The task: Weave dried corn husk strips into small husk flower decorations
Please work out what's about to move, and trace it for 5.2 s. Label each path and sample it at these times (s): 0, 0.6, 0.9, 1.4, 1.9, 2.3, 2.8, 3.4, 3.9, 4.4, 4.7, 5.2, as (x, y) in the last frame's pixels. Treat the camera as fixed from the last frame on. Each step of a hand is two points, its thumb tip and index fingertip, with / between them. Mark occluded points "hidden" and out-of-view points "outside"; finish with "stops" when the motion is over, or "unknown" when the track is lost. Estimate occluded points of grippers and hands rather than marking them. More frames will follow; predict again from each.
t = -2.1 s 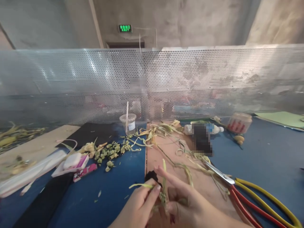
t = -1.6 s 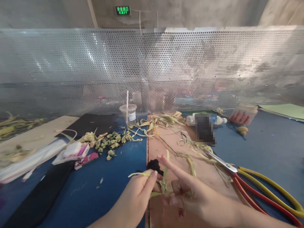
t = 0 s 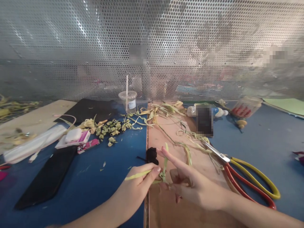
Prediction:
pale green corn husk strips woven into a small knot: (163, 175) (162, 176) (160, 172) (162, 174) (162, 175) (161, 175) (160, 174) (163, 170) (163, 169) (163, 172) (165, 172) (167, 176)
left hand: (160, 168)/(164, 182) (160, 170)/(159, 185) (156, 166)/(158, 185) (157, 170)/(159, 191) (159, 170)/(160, 184) (158, 169)/(159, 183) (156, 166)/(154, 181) (159, 173)/(161, 176) (159, 173)/(164, 183) (163, 180)/(166, 185) (162, 179)/(164, 186) (163, 179)/(166, 187)
right hand: (172, 189)/(164, 152) (169, 167)/(161, 161) (172, 166)/(163, 160) (174, 166)/(164, 162) (166, 176)/(156, 164) (166, 178)/(159, 163) (168, 191)/(158, 158) (172, 182)/(167, 148) (171, 182)/(166, 147) (169, 184)/(164, 148) (170, 184)/(166, 148) (166, 185)/(156, 170)

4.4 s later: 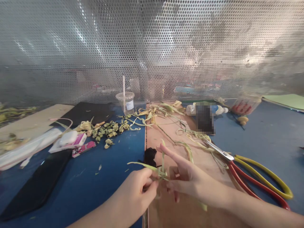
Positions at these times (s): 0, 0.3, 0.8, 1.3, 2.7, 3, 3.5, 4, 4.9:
pale green corn husk strips woven into a small knot: (161, 173) (164, 173) (166, 177) (167, 177) (168, 176) (162, 180) (162, 182) (161, 180) (167, 177)
left hand: (162, 182)/(165, 187) (161, 181)/(163, 188) (162, 181)/(166, 189) (161, 180)/(167, 183) (164, 176)/(162, 159) (161, 170)/(169, 186) (162, 168)/(173, 179) (157, 165)/(162, 162) (169, 181)/(171, 200)
right hand: (168, 186)/(163, 148) (170, 186)/(164, 147) (165, 187)/(154, 171) (174, 189)/(156, 171) (169, 168)/(159, 161) (166, 177)/(156, 168) (170, 177)/(155, 175) (166, 184)/(160, 175) (172, 172)/(161, 165)

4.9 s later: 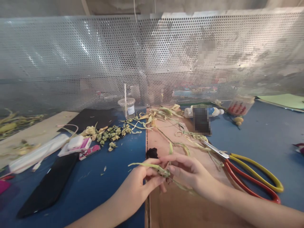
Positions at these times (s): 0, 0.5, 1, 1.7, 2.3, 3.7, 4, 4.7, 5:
pale green corn husk strips woven into a small knot: (165, 173) (166, 175) (169, 173) (163, 175) (164, 180) (162, 181) (163, 185) (163, 178) (165, 180)
left hand: (167, 176)/(170, 193) (165, 188)/(166, 203) (166, 192)/(175, 184) (168, 185)/(174, 173) (168, 191)/(173, 190) (177, 201)/(173, 180) (178, 205)/(178, 188) (162, 168)/(174, 172) (159, 170)/(167, 166)
right hand: (170, 168)/(160, 163) (168, 167)/(163, 164) (171, 162)/(165, 159) (171, 166)/(164, 165) (170, 169)/(161, 167) (164, 188)/(161, 180) (165, 196)/(160, 180) (166, 190)/(166, 176) (165, 195)/(165, 182)

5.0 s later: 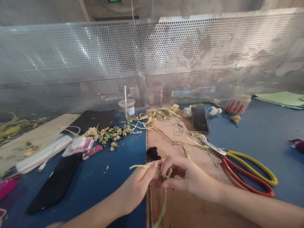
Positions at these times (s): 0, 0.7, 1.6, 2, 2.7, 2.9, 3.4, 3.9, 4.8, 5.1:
pale green corn husk strips woven into a small knot: (164, 175) (162, 170) (163, 172) (165, 173) (162, 167) (161, 167) (160, 168) (160, 167) (164, 173) (162, 173)
left hand: (159, 166)/(166, 163) (169, 180)/(174, 190) (166, 188)/(169, 197) (166, 167)/(175, 164) (166, 168)/(166, 169) (165, 168)/(166, 172) (165, 168)/(167, 172) (160, 163)/(168, 166) (167, 176)/(170, 181) (163, 168)/(170, 172)
right hand: (164, 188)/(165, 177) (167, 174)/(167, 173) (166, 177)/(169, 173) (168, 171)/(168, 171) (166, 178)/(158, 152) (165, 182)/(155, 154) (165, 181)/(158, 147) (165, 179)/(158, 147) (158, 164)/(155, 162) (153, 164)/(152, 165)

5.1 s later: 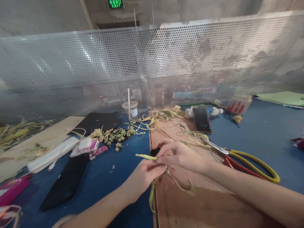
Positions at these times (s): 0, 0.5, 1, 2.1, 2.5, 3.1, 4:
pale green corn husk strips woven into a small knot: (167, 170) (166, 172) (157, 160) (159, 161) (158, 157) (159, 158) (163, 161)
left hand: (167, 165)/(175, 170) (170, 172)/(172, 175) (159, 154)/(164, 154) (164, 159)/(165, 157) (157, 152)/(162, 153) (162, 158)/(163, 160) (169, 165)/(168, 170)
right hand: (158, 162)/(157, 163) (153, 169)/(150, 170) (160, 175)/(168, 184) (164, 187)/(169, 191) (160, 175)/(165, 184) (168, 164)/(173, 170) (164, 157)/(164, 162)

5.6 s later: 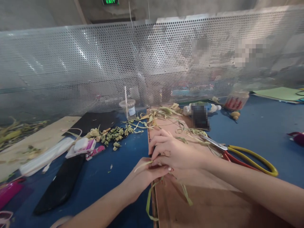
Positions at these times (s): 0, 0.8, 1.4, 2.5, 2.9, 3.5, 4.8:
pale green corn husk strips woven into a small knot: (164, 168) (163, 165) (165, 165) (162, 161) stops
left hand: (171, 169)/(173, 172) (168, 164)/(177, 171) (168, 162)/(176, 171) (160, 162)/(160, 166) (160, 163)/(159, 168) (160, 163)/(160, 168) (164, 166)/(161, 167)
right hand: (154, 164)/(156, 167) (154, 155)/(154, 160) (162, 147)/(158, 153) (168, 164)/(164, 164) (168, 164)/(164, 167) (169, 162)/(164, 164) (172, 161)/(166, 165)

